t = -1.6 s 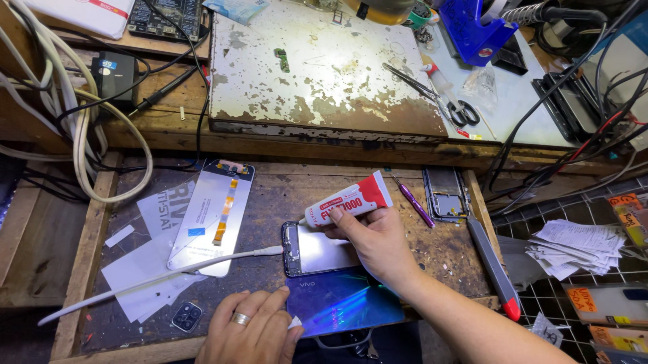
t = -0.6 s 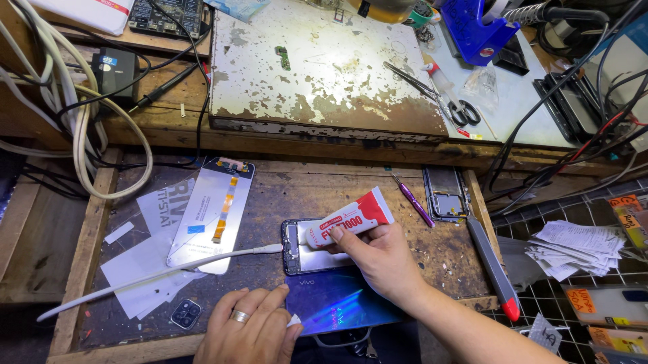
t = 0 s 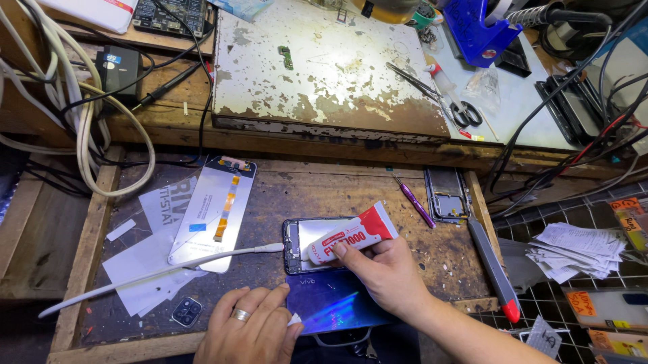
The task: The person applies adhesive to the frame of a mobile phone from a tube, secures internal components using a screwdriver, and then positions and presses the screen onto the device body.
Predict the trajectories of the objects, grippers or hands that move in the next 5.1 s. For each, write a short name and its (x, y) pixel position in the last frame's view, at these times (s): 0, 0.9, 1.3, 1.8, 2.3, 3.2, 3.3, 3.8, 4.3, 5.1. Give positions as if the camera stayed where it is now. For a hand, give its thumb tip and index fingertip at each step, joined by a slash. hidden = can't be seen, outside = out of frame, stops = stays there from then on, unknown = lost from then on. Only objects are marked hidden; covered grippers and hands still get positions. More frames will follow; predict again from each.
red and white glue tube: (352, 236) (434, 231) (439, 260) (442, 262) (440, 262) (437, 263) (438, 264) (442, 262) (451, 264) (435, 272)
small white glue cap: (295, 320) (296, 308) (352, 303) (363, 304) (361, 306) (360, 308) (360, 308) (359, 308) (353, 317) (364, 302)
left hand: (300, 326)/(282, 318) (298, 314)/(286, 307) (351, 309)/(345, 306) (364, 310)/(356, 309) (362, 314)/(355, 309) (360, 317)/(353, 311) (361, 317)/(353, 312) (358, 316)/(351, 312) (348, 326)/(345, 316) (367, 311)/(360, 304)
right hand: (340, 248)/(332, 242) (438, 231)/(413, 224) (437, 264)/(406, 257) (443, 264)/(410, 259) (441, 264)/(409, 261) (440, 265)/(410, 260) (439, 264)/(409, 260) (439, 265)/(411, 257) (440, 274)/(410, 265) (412, 285)/(394, 278)

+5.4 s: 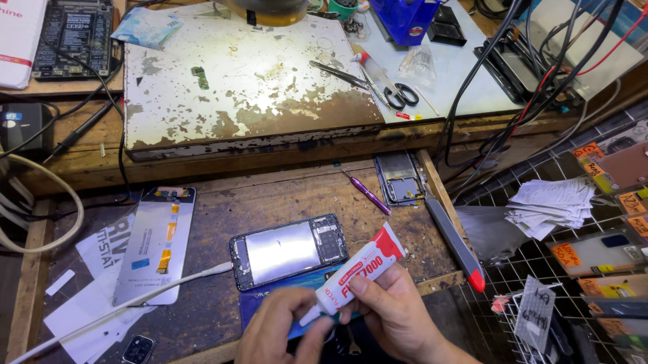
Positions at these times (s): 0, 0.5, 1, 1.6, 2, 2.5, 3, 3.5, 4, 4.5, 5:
red and white glue tube: (361, 268) (404, 253) (424, 226) stops
small white glue cap: (309, 316) (402, 310) hidden hidden hidden (444, 278) stops
blue phone back cover: (299, 285) (299, 285) (313, 309) (344, 309) (329, 258) (351, 210) (339, 207) (334, 205) (332, 204) (323, 207) (301, 219)
left hand: (323, 320)/(309, 299) (317, 346)/(296, 318) (302, 334)/(304, 332) (311, 327)/(300, 326) (299, 308)/(291, 260) (305, 273)/(299, 230) (296, 278)/(291, 235) (295, 278)/(287, 238) (294, 278)/(287, 240) (294, 278)/(284, 244) (251, 286)/(241, 230)
right hand: (357, 282)/(343, 277) (410, 262)/(407, 242) (384, 305)/(379, 268) (376, 343)/(358, 300) (381, 311)/(378, 240) (356, 258)/(356, 221) (345, 258)/(347, 220) (344, 259)/(345, 220) (343, 256)/(344, 211) (348, 256)/(336, 213) (345, 256)/(334, 212)

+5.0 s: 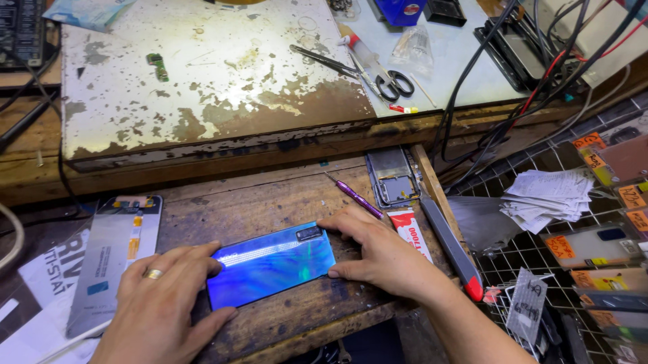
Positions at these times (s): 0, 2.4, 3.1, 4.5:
right hand: (332, 274)/(320, 224) (421, 288)/(425, 282) (440, 294)/(442, 264) (326, 287)/(320, 225)

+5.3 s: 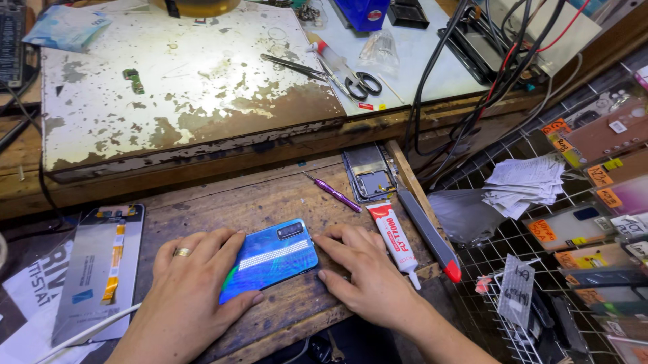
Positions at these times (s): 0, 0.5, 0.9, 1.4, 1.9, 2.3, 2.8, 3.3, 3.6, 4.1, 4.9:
blue phone back cover: (263, 260) (267, 259) (266, 258) (268, 260) (262, 260) (263, 263) (264, 262) (245, 269) (245, 270) (244, 271) (261, 261)
white charging cable: (89, 332) (89, 332) (89, 332) (89, 332) (89, 332) (89, 332) (89, 332) (89, 332) (40, 359) (96, 319) (96, 319)
left hand: (255, 295)/(237, 236) (262, 291)/(247, 234) (263, 294)/(253, 234) (261, 292)/(252, 232) (260, 292)/(252, 233) (258, 294)/(253, 230) (260, 297)/(254, 229) (221, 316)/(194, 242) (110, 343)/(104, 332) (215, 318)/(204, 272) (252, 296)/(245, 254)
right hand: (323, 277)/(318, 238) (322, 289)/(316, 243) (322, 293)/(314, 246) (325, 301)/(318, 255) (298, 285)/(305, 228) (292, 276)/(302, 225) (303, 299)/(310, 243) (306, 319)/(313, 259) (308, 319)/(315, 261) (307, 320)/(314, 263) (293, 269)/(298, 224)

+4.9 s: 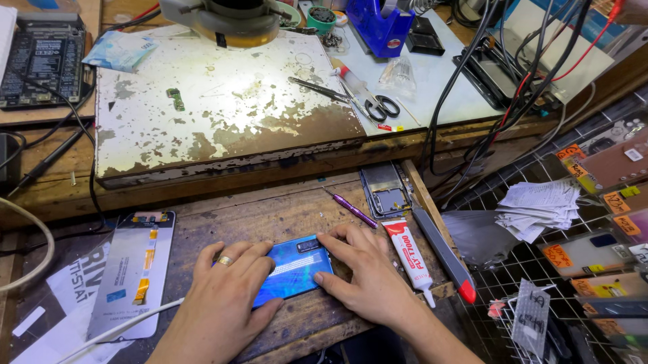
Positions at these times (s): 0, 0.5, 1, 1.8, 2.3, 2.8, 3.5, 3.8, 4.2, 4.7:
blue phone back cover: (287, 271) (289, 267) (294, 269) (293, 270) (294, 270) (294, 272) (271, 277) stops
left hand: (278, 305)/(273, 264) (280, 300)/(286, 252) (281, 303)/(287, 254) (281, 303)/(289, 258) (280, 304)/(290, 256) (284, 303)/(293, 253) (229, 321)/(227, 272) (229, 322)/(226, 274) (222, 329)/(213, 273) (238, 325)/(230, 263)
right hand: (316, 280)/(322, 237) (320, 271)/(321, 236) (331, 265)/(324, 238) (338, 280)/(323, 251) (337, 280)/(323, 253) (337, 282)/(324, 255) (349, 291)/(327, 269) stops

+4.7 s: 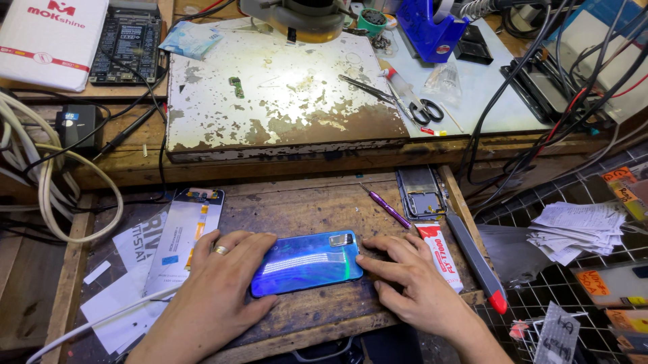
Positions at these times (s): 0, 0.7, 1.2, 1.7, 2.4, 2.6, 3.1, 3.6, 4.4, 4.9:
blue phone back cover: (306, 263) (316, 259) (320, 259) (328, 258) (331, 272) (336, 250) (332, 218) (327, 215) hidden hidden
opened phone body: hidden hidden hidden hidden (335, 297) (333, 258) (320, 235) (316, 235) (313, 229) (315, 229)
black phone screen: hidden hidden hidden hidden hidden (324, 281) (312, 261) (309, 254) (318, 228) (321, 227)
left hand: (274, 300)/(272, 241) (309, 291)/(304, 234) (322, 289)/(317, 230) (331, 289)/(333, 233) (320, 301)/(312, 273) (319, 259)/(309, 254) (315, 223)/(300, 231) (307, 221)/(296, 228) (317, 263)/(308, 200) (309, 260)/(310, 195)
right hand: (381, 287)/(359, 260) (361, 273)/(359, 232) (357, 277)/(353, 232) (360, 269)/(361, 227) (372, 282)/(367, 240) (382, 251)/(372, 224) (369, 251)/(362, 235) (367, 240)/(359, 230) (363, 229)/(355, 207) (372, 215)/(364, 197)

